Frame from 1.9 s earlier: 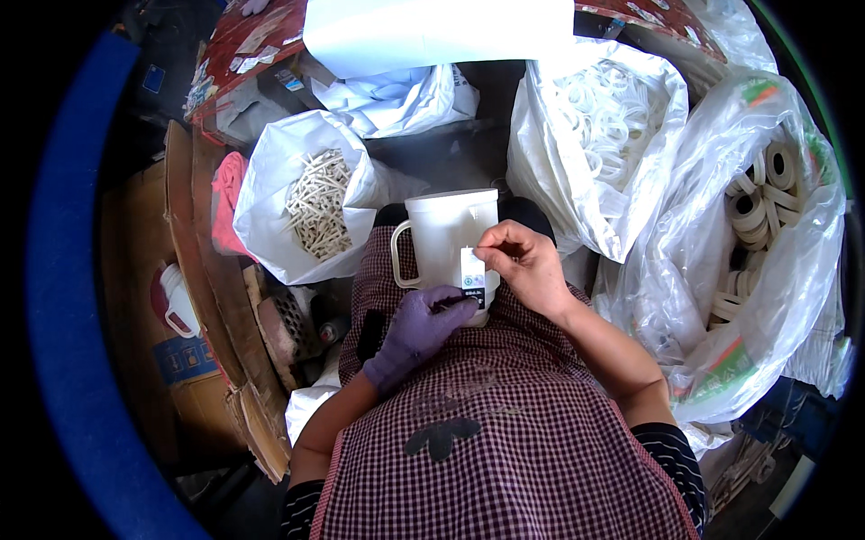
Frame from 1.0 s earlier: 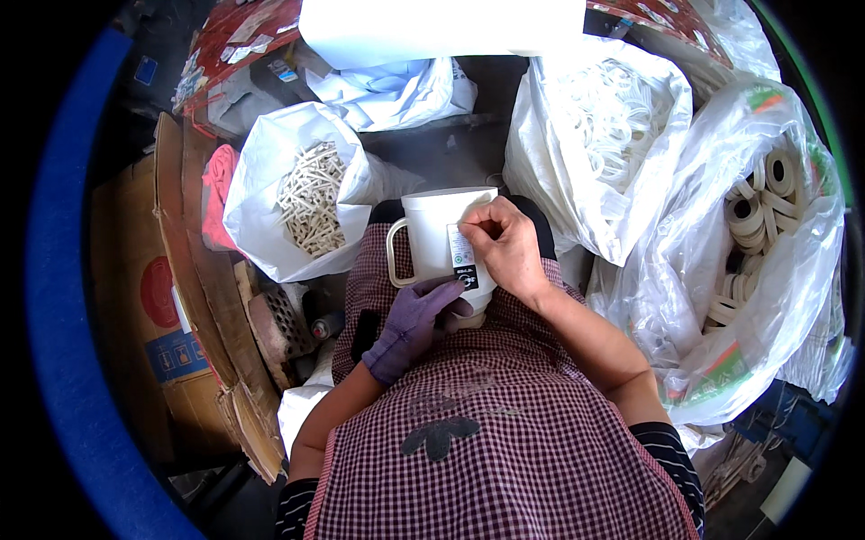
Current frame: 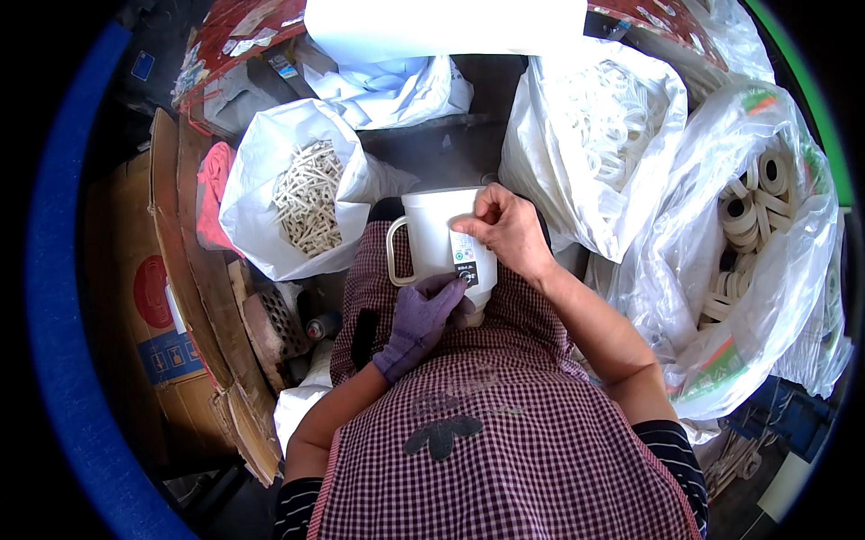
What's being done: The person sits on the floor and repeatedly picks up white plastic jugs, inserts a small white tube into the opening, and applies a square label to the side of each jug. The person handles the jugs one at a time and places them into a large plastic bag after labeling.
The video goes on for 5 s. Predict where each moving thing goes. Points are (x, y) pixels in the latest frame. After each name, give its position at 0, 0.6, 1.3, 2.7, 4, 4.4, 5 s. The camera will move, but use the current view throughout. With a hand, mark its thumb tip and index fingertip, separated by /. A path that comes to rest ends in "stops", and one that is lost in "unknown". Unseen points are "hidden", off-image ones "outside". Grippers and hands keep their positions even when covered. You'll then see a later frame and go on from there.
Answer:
white plastic jug: (442, 246) (445, 243) (452, 249) outside outside stops
black and white label: (464, 255) (468, 265) (465, 266) outside hidden hidden hidden
left hand: (462, 283)/(466, 284) (463, 285)/(467, 287) (413, 272)/(412, 263) (395, 248)/(392, 237) (409, 239)/(403, 224) (408, 242)/(401, 226) (295, 278)/(292, 267)
right hand: (457, 226)/(487, 221) (452, 247)/(497, 218) (465, 287)/(496, 230) (693, 8)/(695, 13) unknown

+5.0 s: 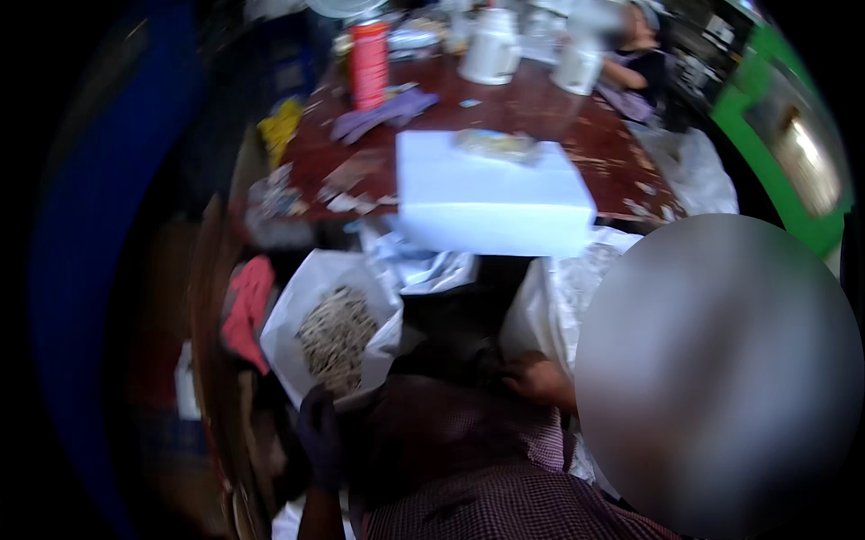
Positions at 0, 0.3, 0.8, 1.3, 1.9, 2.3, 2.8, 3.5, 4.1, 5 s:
white plastic jug: (188, 381) (188, 381) (196, 369) (164, 379) (459, 351) (476, 378) (442, 361) (447, 398) (611, 317) (589, 328)
small white plastic stick: hidden (179, 334) (187, 326) (136, 324) (430, 249) (385, 314) (342, 377) (352, 405) (540, 320) (540, 340)
left hand: (330, 405)/(328, 394) (247, 396)/(229, 382) (186, 372)/(174, 367) (154, 364)/(132, 350) (377, 371)/(389, 349) (380, 362)/(399, 338) (367, 364)/(381, 349) (400, 408)/(394, 392) (568, 328)/(550, 299) (519, 253)/(530, 195)
right hand: (507, 376)/(510, 367) (527, 369)/(525, 364) (524, 366)/(524, 360) (529, 369)/(528, 363) (496, 375)/(505, 333) (499, 397)/(482, 404) (531, 359)/(511, 355) (517, 385)/(513, 362) (634, 199)/(639, 187) (504, 165)/(506, 140)

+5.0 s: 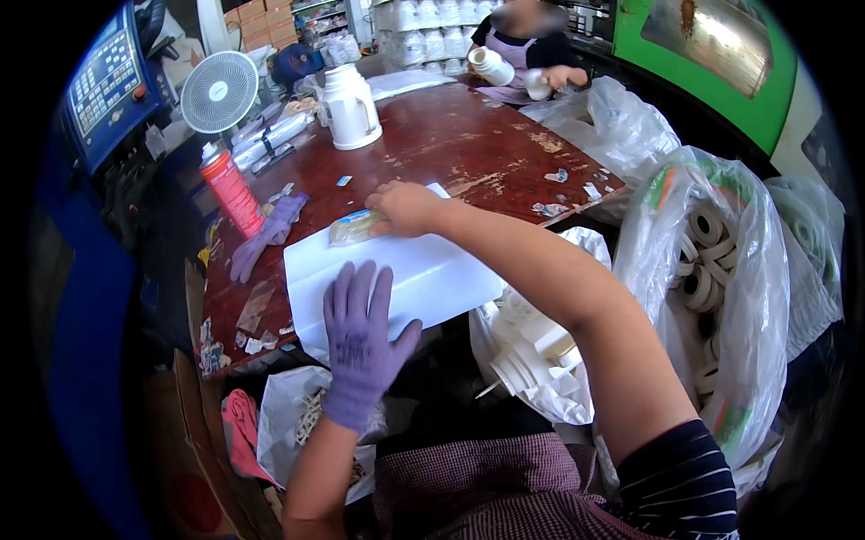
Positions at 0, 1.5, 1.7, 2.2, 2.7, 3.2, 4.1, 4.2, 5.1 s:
blank white backing sheet: (399, 270) (385, 328) (392, 347) (383, 334) (354, 320) stops
plastic-wrapped packet: (359, 227) (413, 188) stops
left hand: (411, 327)/(388, 273) (335, 316)/(325, 307) (341, 324)/(330, 321) (358, 328)/(347, 318) (425, 489)/(414, 474) (460, 461)/(458, 442) (459, 441)/(460, 425) (459, 441)/(461, 425) (464, 446)/(468, 432)
right hand: (376, 237)/(371, 208) (483, 337)/(465, 332) (479, 327)/(467, 322) (491, 344)/(483, 337) (526, 445)/(509, 444) (596, 437)/(586, 425) outside outside unknown

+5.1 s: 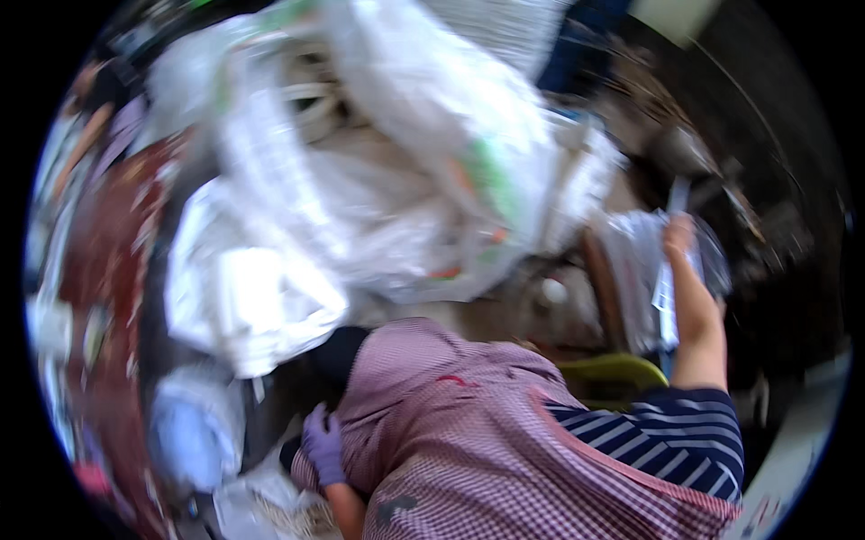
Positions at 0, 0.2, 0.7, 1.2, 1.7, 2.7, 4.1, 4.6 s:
plastic-wrapped packet: (95, 335) (95, 335) (95, 335) (95, 335) (95, 324) (99, 358) (100, 387) (100, 387)
printed sheet of labels: (672, 256) (649, 98) (150, 389) (165, 428) (163, 432) (146, 377) (134, 385) (130, 376)
left hand: (332, 415)/(322, 403) (327, 411)/(317, 401) (201, 488)/(176, 444) (200, 510)/(187, 500) (199, 508)/(187, 496) (202, 453)/(205, 434) (148, 439)/(138, 438) (133, 433)/(132, 446)
right hand: (673, 220)/(675, 222) (641, 110)/(642, 98) (197, 450)/(183, 450) (87, 321)/(79, 317) (105, 326)/(99, 292) (108, 357)/(95, 323) (145, 360)/(129, 351) (120, 319)/(125, 304)

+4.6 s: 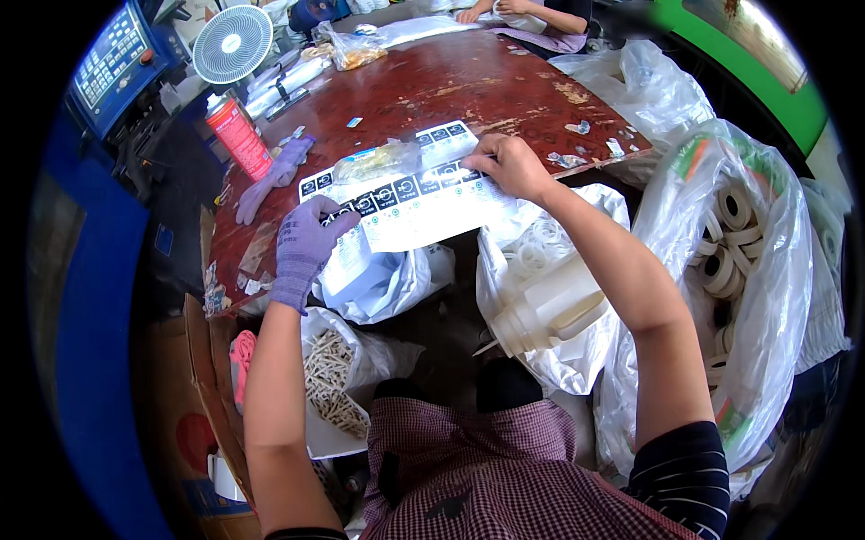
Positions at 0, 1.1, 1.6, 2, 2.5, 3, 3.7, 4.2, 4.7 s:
white plastic jug: (551, 305) (551, 305) (551, 305) (551, 305) (555, 314) (427, 428) (451, 442) (441, 432) (452, 440)
printed sheet of labels: (406, 193) (408, 201) (409, 192) (405, 208) (411, 207) (404, 218) stops
small white plastic stick: (484, 348) (484, 348) (484, 348) (484, 348) (475, 336) (372, 335) (413, 365) (396, 352) (417, 362)
left hand: (354, 219)/(334, 216) (332, 241)/(322, 223) (329, 228)/(315, 221) (324, 251)/(307, 226) (394, 252)/(386, 216) (381, 368)/(371, 330) (425, 397)/(430, 380) (403, 383)/(414, 375) (423, 394)/(424, 382)
right hand: (464, 167)/(478, 166) (486, 163)/(491, 164) (490, 162)/(495, 165) (534, 179)/(538, 160) (573, 341)/(581, 317) (479, 369)/(479, 365) (505, 193)/(508, 184) (509, 196)/(510, 189) (540, 242)/(541, 231)

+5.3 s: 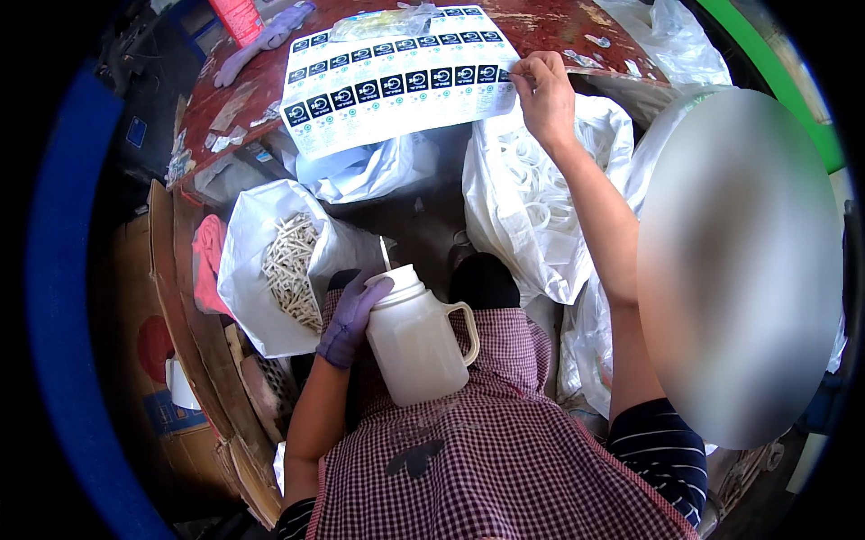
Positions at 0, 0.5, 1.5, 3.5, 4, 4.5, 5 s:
white plastic jug: (415, 340) (423, 327) (431, 336) (431, 343) (387, 377) (334, 363) (266, 273)
black and white label: (504, 89) (515, 288) (442, 366) (438, 367) hidden hidden hidden
small white plastic stick: (385, 252) (399, 232) (416, 240) (415, 246) (390, 328) (325, 360) hidden
left hand: (390, 279)/(398, 273) (400, 263)/(407, 254) (415, 270)/(424, 263) (416, 280)/(416, 260) (367, 407)/(401, 277) (360, 397)/(329, 315) (298, 296)/(211, 244)
right hand: (515, 77)/(518, 72) (537, 270)/(540, 265) (452, 360)/(447, 345) (451, 398)/(432, 354) (391, 399)/(379, 372) (362, 413)/(359, 387) (540, 142)/(543, 141)

